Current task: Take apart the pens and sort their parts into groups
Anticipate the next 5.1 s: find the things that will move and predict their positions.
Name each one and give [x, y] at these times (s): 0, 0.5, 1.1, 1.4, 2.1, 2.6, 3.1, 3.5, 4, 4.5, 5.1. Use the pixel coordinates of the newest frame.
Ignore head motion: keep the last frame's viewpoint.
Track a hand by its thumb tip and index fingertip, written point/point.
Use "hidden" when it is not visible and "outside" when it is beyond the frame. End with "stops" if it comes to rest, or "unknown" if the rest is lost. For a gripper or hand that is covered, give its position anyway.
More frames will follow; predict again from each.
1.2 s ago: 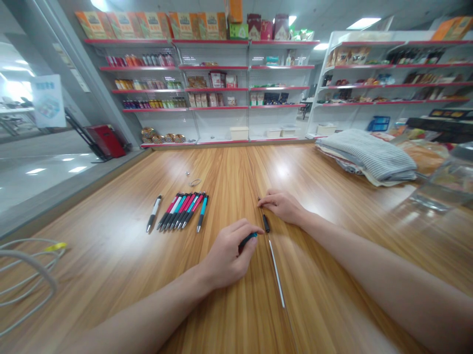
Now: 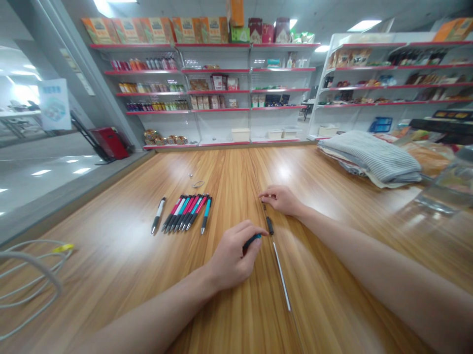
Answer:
right hand: [264, 199]/[258, 198] [262, 198]/[258, 199] [266, 204]/[262, 206] [265, 202]/[261, 204] [264, 198]/[259, 198] [264, 199]/[257, 198] [264, 198]/[258, 199] [264, 198]/[259, 199] [266, 201]/[261, 203] [266, 201]/[261, 205] [274, 190]/[271, 188]

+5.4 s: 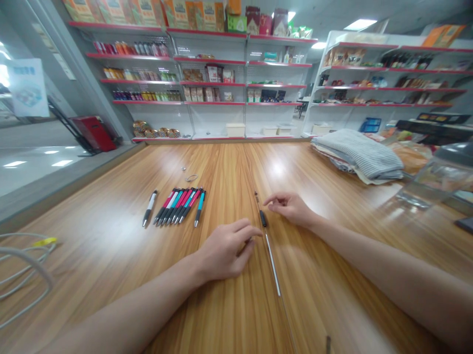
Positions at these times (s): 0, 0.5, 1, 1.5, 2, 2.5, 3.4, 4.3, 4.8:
teal pen barrel with black grip: [249, 240] [258, 252] [259, 252] [259, 252] [251, 232] [252, 227] [251, 210] [249, 210] [242, 204]
left hand: [253, 243]/[264, 238] [261, 266]/[276, 265] [265, 265]/[275, 263] [264, 264]/[273, 263] [254, 246]/[263, 212] [254, 233]/[248, 200] [242, 218]/[245, 210] [238, 217]/[241, 209] [231, 209]/[234, 202]
right hand: [270, 207]/[265, 206] [269, 218]/[259, 222] [269, 221]/[259, 224] [269, 221]/[259, 224] [269, 218]/[261, 213] [263, 219]/[261, 221] [271, 208]/[263, 205] [269, 212]/[263, 213] [269, 196]/[267, 196]

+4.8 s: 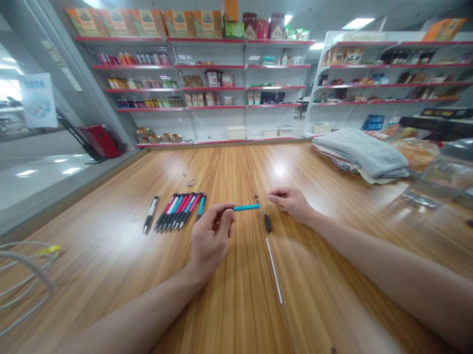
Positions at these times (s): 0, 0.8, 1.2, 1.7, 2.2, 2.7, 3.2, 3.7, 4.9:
small white click mechanism piece: [268, 197] [257, 209] stops
right hand: [269, 198]/[267, 198] [260, 209]/[256, 209] [261, 207]/[257, 209] [262, 205]/[256, 205] [261, 207]/[257, 209] [260, 208]/[257, 210] [263, 203]/[257, 203] [272, 223]/[265, 224] [268, 225]/[263, 228]

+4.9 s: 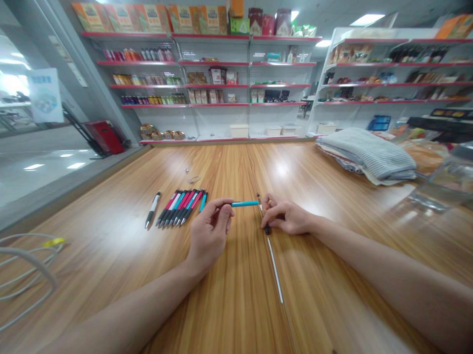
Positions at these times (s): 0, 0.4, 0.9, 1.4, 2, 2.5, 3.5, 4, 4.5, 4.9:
teal pen barrel with black grip: [240, 205] [240, 204] [240, 205] [247, 212] [247, 223] [245, 223] [251, 267] [254, 267] [263, 272] [265, 271]
left hand: [230, 208]/[233, 202] [230, 208]/[232, 203] [230, 209]/[233, 203] [241, 215]/[244, 209] [246, 215]/[253, 221] [249, 220]/[250, 220] [259, 274]/[261, 248] [258, 302]/[266, 250] [261, 270]/[271, 251] [258, 257]/[266, 261]
right hand: [270, 224]/[265, 227] [272, 224]/[264, 227] [274, 221]/[260, 216] [264, 212]/[261, 210] [262, 220]/[254, 217] [269, 204]/[261, 194] stops

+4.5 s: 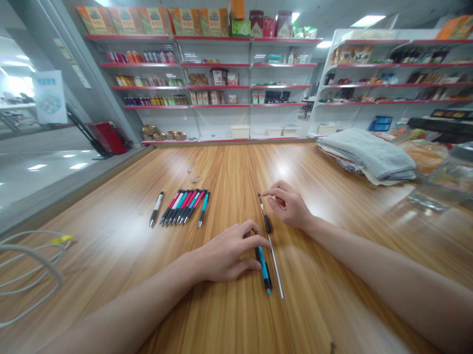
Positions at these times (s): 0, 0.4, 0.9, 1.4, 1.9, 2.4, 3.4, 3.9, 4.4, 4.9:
teal click pen: [204, 208] [204, 208] [204, 208] [204, 208] [204, 208] [204, 208] [204, 208] [204, 208] [212, 204] [225, 207]
left hand: [261, 267]/[272, 249] [259, 254]/[267, 259] [262, 254]/[270, 258] [260, 254]/[271, 256] [253, 246]/[267, 246] [247, 231]/[254, 230] [247, 230]/[255, 230] [245, 226]/[251, 225] [209, 215]/[213, 212] [212, 218]/[216, 217]
right hand: [271, 201]/[263, 196] [270, 201]/[263, 197] [269, 201]/[262, 197] [270, 203]/[263, 201] [270, 214]/[264, 214] [270, 204]/[265, 204] [267, 204]/[263, 205] [267, 204]/[263, 205] [270, 200]/[266, 200] [271, 200]/[267, 199]

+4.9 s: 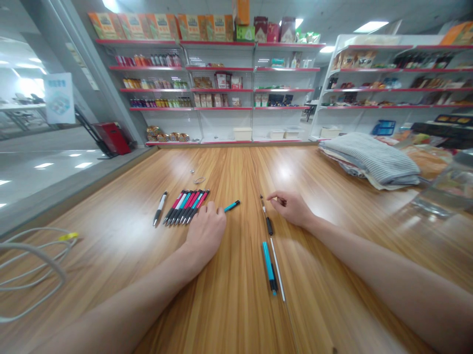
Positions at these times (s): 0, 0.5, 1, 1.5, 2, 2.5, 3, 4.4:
right hand: [273, 202]/[269, 201] [285, 189]/[290, 191] unknown

